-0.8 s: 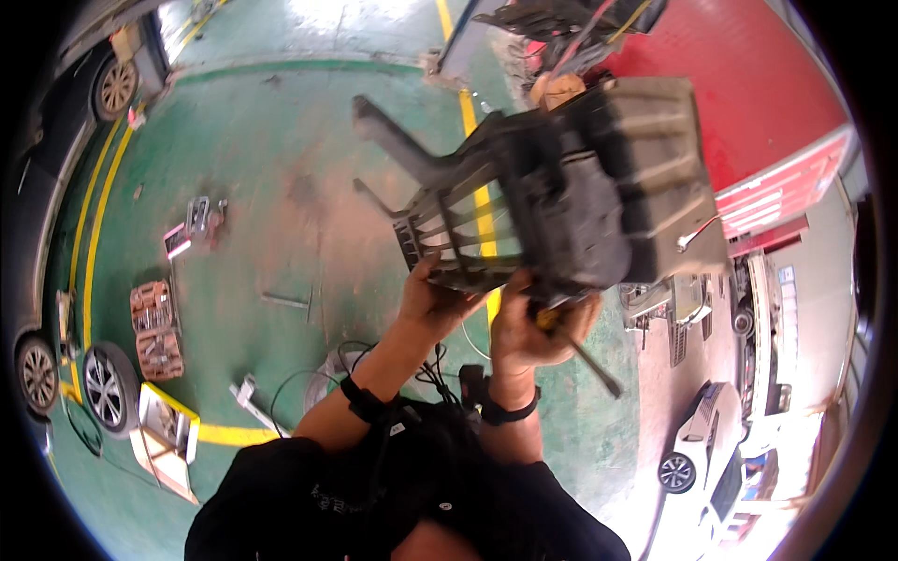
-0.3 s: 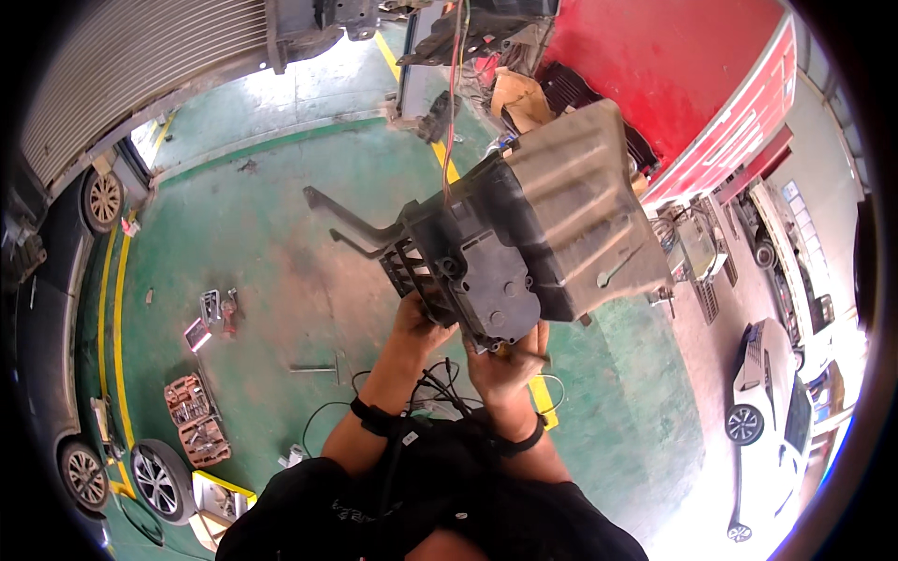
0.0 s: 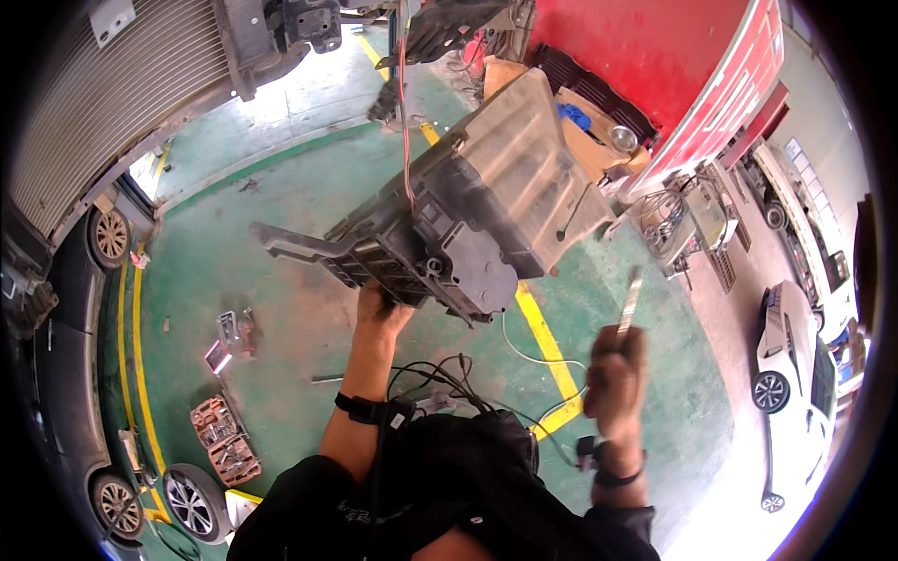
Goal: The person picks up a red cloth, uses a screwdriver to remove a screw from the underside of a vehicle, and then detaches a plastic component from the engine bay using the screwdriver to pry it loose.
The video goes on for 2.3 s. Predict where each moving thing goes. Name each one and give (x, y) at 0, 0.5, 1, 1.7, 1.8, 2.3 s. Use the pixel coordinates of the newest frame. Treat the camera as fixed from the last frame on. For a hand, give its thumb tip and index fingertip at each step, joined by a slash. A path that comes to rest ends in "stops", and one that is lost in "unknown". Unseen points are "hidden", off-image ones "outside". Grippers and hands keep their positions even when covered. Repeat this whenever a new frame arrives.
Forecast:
black plastic air duct housing: (456, 210) (420, 201) (416, 203) (415, 208) stops
flathead screwdriver with yellow handle: (622, 331) (573, 263) (560, 246) (525, 267) (518, 270) (514, 280)
left hand: (386, 264)/(394, 247) (337, 260)/(347, 241) (328, 267)/(336, 245) (336, 272)/(343, 254) (342, 275)/(349, 256) (351, 277)/(357, 263)
right hand: (612, 348)/(603, 346) (618, 297)/(587, 244) (627, 277)/(584, 227) (574, 308)/(547, 255) (577, 311)/(545, 261) (560, 316)/(530, 268)

